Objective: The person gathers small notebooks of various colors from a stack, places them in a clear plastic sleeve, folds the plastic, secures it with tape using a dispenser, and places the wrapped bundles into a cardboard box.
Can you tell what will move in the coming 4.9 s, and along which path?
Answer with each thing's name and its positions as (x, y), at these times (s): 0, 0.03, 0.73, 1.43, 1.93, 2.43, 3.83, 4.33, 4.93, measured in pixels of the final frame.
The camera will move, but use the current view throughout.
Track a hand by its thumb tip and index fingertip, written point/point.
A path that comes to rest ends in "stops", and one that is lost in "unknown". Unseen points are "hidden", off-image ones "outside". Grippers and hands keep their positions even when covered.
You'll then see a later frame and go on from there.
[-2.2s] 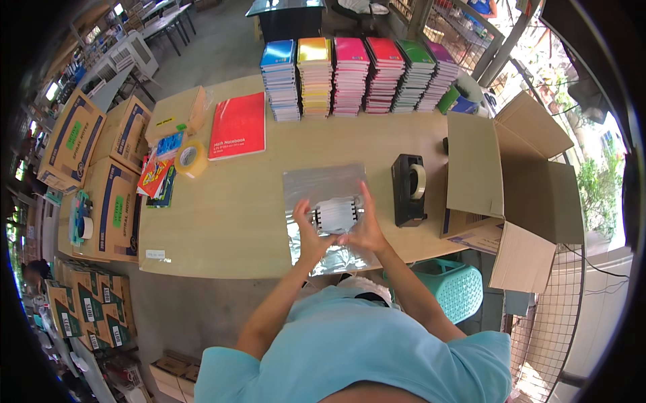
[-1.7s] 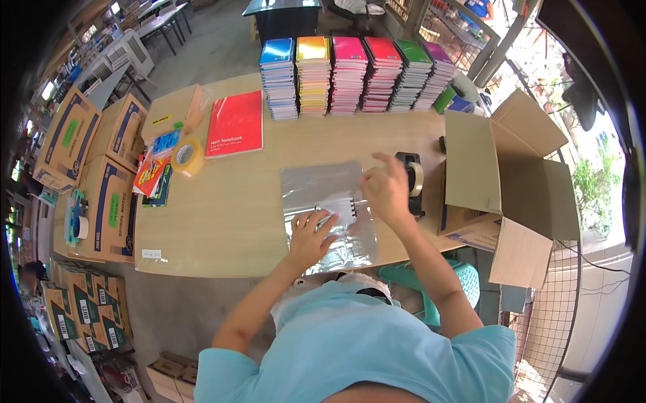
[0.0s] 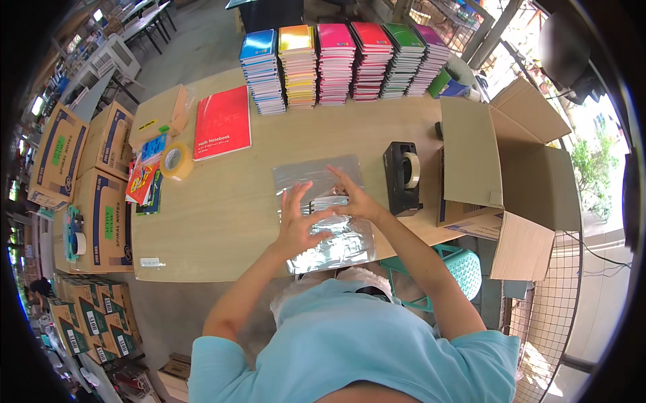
plastic-wrapped bundle of notebooks: (327, 209) (327, 209) (330, 209) (329, 215) (338, 209) (335, 211) (383, 235) (531, 179) (469, 175)
left hand: (333, 231)/(326, 211) (333, 231)/(328, 213) (330, 215)/(313, 196) (330, 216)/(329, 207) (333, 213)/(332, 209) (334, 214)/(331, 212) (341, 246)/(329, 212) (326, 245)/(316, 205) (322, 250)/(313, 208)
right hand: (332, 213)/(330, 169) (331, 213)/(329, 169) (336, 208)/(344, 181) (340, 220)/(337, 217) (422, 188)/(424, 187) (396, 214)/(393, 222) (403, 232)/(383, 226) (534, 174)/(546, 167) (467, 177)/(472, 172)

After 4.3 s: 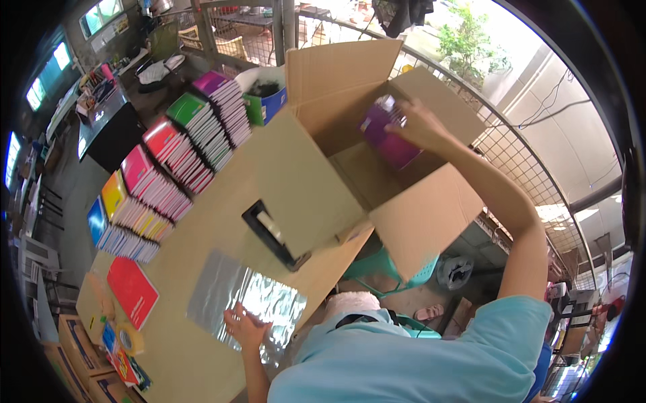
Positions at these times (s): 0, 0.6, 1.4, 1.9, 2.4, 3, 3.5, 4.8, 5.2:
plastic-wrapped bundle of notebooks: (390, 134) (341, 167) hidden hidden hidden hidden hidden hidden hidden
blue spiral notebook: (97, 219) (97, 219) (97, 219) (97, 219) (98, 221) (125, 217) (144, 213) hidden hidden
green spiral notebook: (186, 108) (186, 108) (186, 108) (186, 108) (186, 108) (193, 107) (153, 132) hidden hidden
red spiral notebook: (160, 134) (160, 134) (160, 134) (160, 134) (160, 134) (160, 134) (160, 134) (170, 246) (168, 246)
left hand: (270, 326)/(235, 305) (271, 332)/(236, 308) (286, 321)/(257, 294) (108, 244)/(102, 246) (101, 232)/(100, 234) (119, 224)/(126, 213) (135, 217)/(141, 205) (153, 253)/(153, 244) (151, 254)/(148, 246)
right hand: (389, 126)/(401, 105) (341, 170)/(345, 159) (240, 168)/(236, 134) (139, 231)/(141, 223) (100, 211)/(104, 200) (201, 96)/(207, 84) (161, 127)/(176, 118) (145, 161)/(154, 148) (143, 161)/(152, 133)

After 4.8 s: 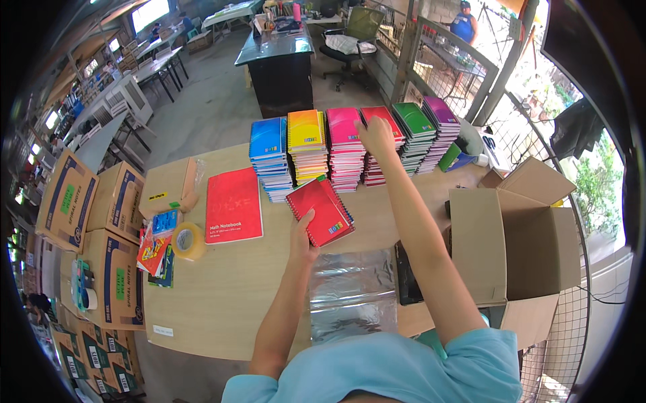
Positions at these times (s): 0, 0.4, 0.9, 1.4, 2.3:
pink spiral notebook: (344, 126) (340, 126) (329, 141) (305, 219) (372, 231)
yellow spiral notebook: (305, 129) (305, 129) (305, 129) (305, 130) (348, 229)
left hand: (312, 210)/(312, 200) (308, 208)/(304, 197) (294, 208)/(296, 197) (303, 218)/(300, 207) (335, 235)/(346, 226)
right hand: (355, 127)/(368, 124) (348, 124)/(368, 107) (338, 146)/(344, 120) (309, 143)/(299, 127) (437, 108)/(441, 98)

